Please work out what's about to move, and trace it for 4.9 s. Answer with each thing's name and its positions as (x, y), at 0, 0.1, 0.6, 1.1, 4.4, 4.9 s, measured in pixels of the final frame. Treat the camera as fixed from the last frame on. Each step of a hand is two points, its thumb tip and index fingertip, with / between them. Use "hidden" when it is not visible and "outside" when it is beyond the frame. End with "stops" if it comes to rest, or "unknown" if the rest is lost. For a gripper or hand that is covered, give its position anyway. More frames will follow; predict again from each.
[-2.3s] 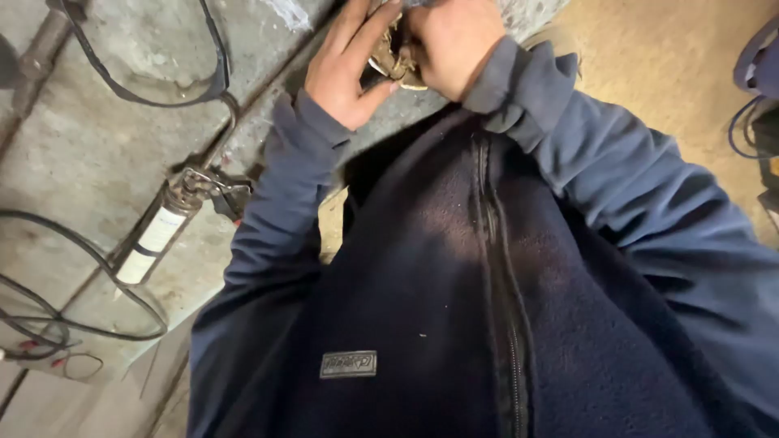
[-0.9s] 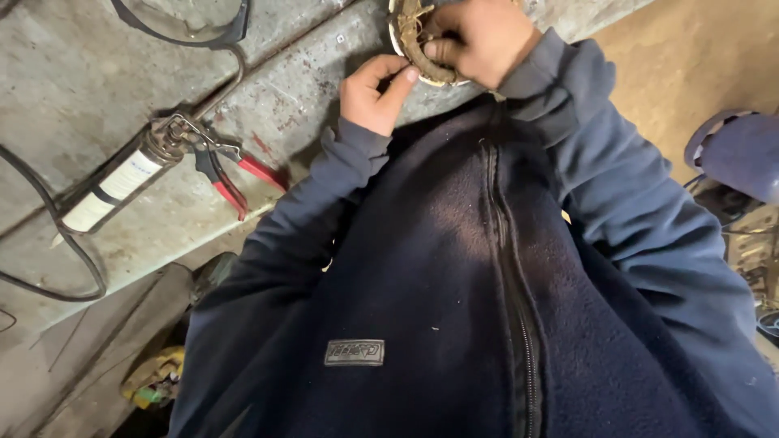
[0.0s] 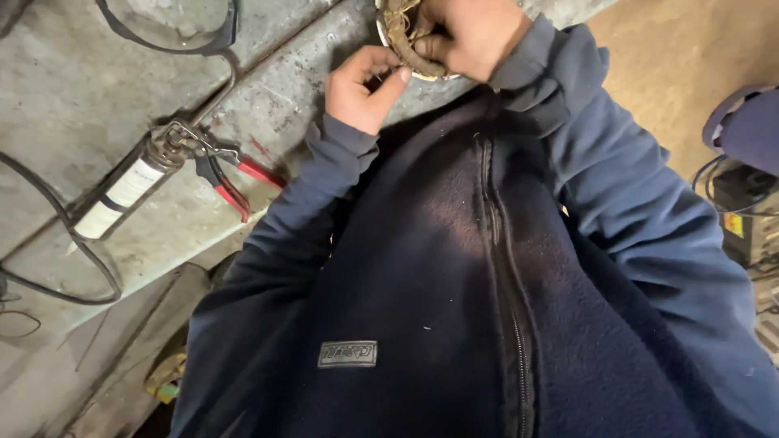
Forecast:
motor stator with wrapped windings: (419, 34) (416, 31) (414, 27) (414, 24) (421, 37) (438, 41)
left hand: (406, 71)/(396, 63) (403, 67)/(397, 63) (399, 56)/(385, 54) (400, 64)/(397, 59) outside outside
right hand: (424, 51)/(425, 33) (419, 47)/(423, 26) (417, 42)/(425, 23) (408, 29)/(415, 5) (424, 8)/outside (430, 22)/(450, 10)

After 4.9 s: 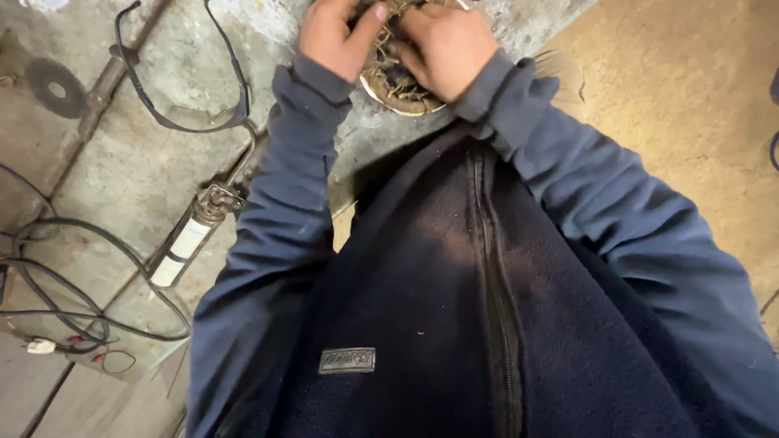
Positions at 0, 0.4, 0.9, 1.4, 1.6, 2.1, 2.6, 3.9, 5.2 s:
motor stator with wrapped windings: (408, 63) (394, 60) (400, 73) (390, 58) (389, 57) (387, 58) (391, 49) (381, 59) (373, 86)
left hand: (380, 11)/outside (371, 27)/outside (379, 35)/(376, 19) (361, 29)/outside (356, 36)/outside (339, 24)/outside (345, 19)/outside (335, 22)/(336, 13) (329, 51)/(330, 45)

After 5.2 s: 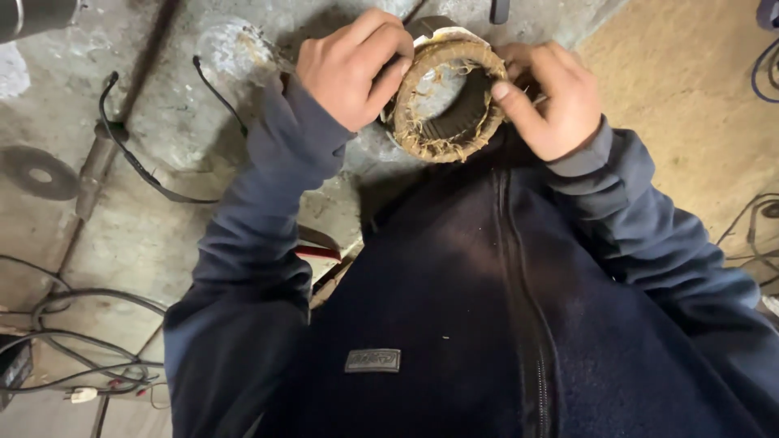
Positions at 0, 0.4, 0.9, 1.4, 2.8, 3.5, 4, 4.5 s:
motor stator with wrapped windings: (446, 92) (449, 81) (466, 65) (467, 72) (468, 124) (480, 116) (482, 117) (487, 136)
left hand: (400, 58)/(403, 52) (404, 47)/(404, 39) (416, 91)/(403, 43) (435, 123)/(433, 99) (418, 103)/(455, 80) (424, 101)/(449, 72) (438, 96)/(448, 83) (469, 97)/(465, 96)
right hand: (503, 90)/(510, 62) (490, 73)/(527, 55) (521, 44)/(540, 54) (472, 126)/(467, 100) (517, 77)/(498, 76) (540, 61)/(515, 57) (542, 62)/(538, 47) (501, 114)/(497, 93)

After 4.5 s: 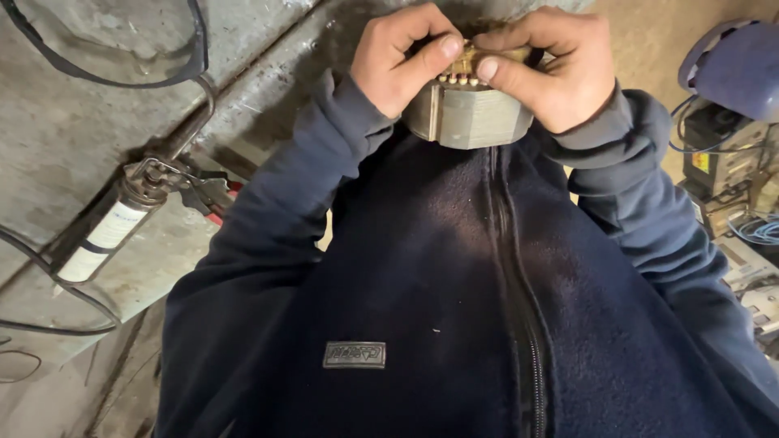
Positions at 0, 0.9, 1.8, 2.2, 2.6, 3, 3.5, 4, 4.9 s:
left hand: (459, 43)/(453, 45) (441, 40)/(448, 47) (445, 101)/(433, 91) (463, 109)/(459, 95) (455, 95)/(451, 86) (439, 120)/(446, 103) (444, 119)/(443, 112) (426, 73)/(424, 67) (336, 11)/outside
right hand: (490, 68)/(490, 44) (465, 59)/(474, 50) (493, 112)/(494, 76) (492, 127)/(497, 93) (472, 129)/(478, 107) (472, 129)/(473, 119) (486, 90)/(494, 82) (456, 134)/(465, 119) (478, 84)/(486, 86)

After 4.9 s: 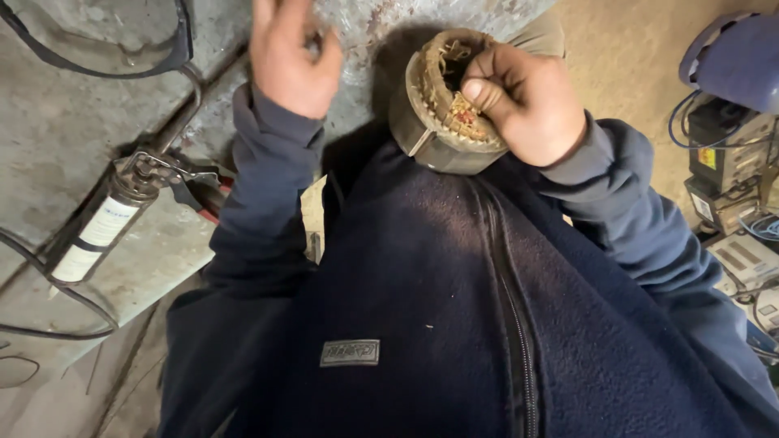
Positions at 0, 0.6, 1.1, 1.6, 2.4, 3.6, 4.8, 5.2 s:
motor stator with wrapped windings: (453, 102) (449, 110) (464, 106) (463, 95) (484, 84) (486, 88) (470, 106) (467, 102)
left hand: (323, 21)/outside (435, 86)/(446, 83) (426, 109)/(429, 104) (438, 116)/(435, 114) (440, 77)/(440, 95) (456, 120)/(451, 115) (443, 166)/(417, 58) (443, 155)/(414, 52)
right hand: (465, 86)/(474, 88) (448, 81)/(470, 81) (509, 50)/(505, 28) (449, 142)/(471, 120) (501, 141)/(508, 106) (474, 145)/(478, 138) (506, 159)/(520, 71) (502, 153)/(515, 65)

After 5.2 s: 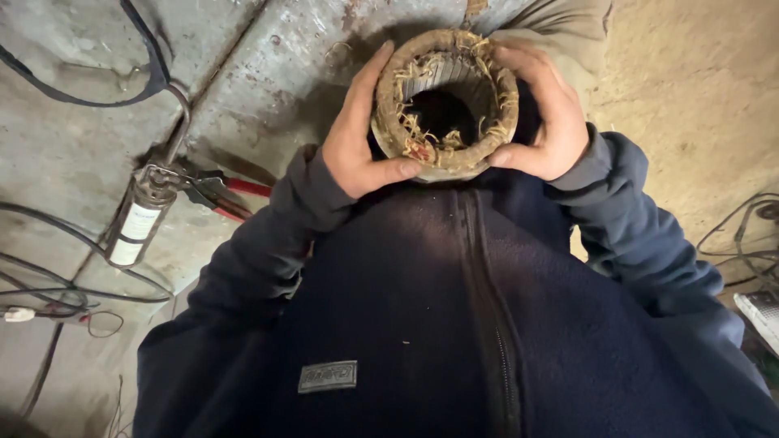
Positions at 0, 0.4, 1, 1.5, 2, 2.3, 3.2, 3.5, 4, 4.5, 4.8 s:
small knife with dark handle: hidden hidden hidden (705, 116) (538, 183) (534, 191) (530, 108) (546, 134) (558, 149) (560, 142) (552, 161)
left hand: (419, 170)/(380, 52) (420, 169)/(397, 57) (418, 163)/(417, 105) (441, 170)/(443, 126) (442, 169)/(428, 132) (439, 170)/(427, 130) (432, 167)/(424, 133) (430, 166)/(432, 128) (430, 155)/(429, 138) (440, 130)/(426, 133) (459, 113)/(440, 111)
right hand: (488, 163)/(506, 52) (528, 42)/(520, 14) outside (653, 177)/(668, 110) (547, 209)/(548, 178) (544, 213)/(546, 182) (526, 146)/(536, 113) (555, 152)/(560, 123) (577, 167)/(573, 145) (573, 159)/(570, 143) (565, 171)/(566, 156)

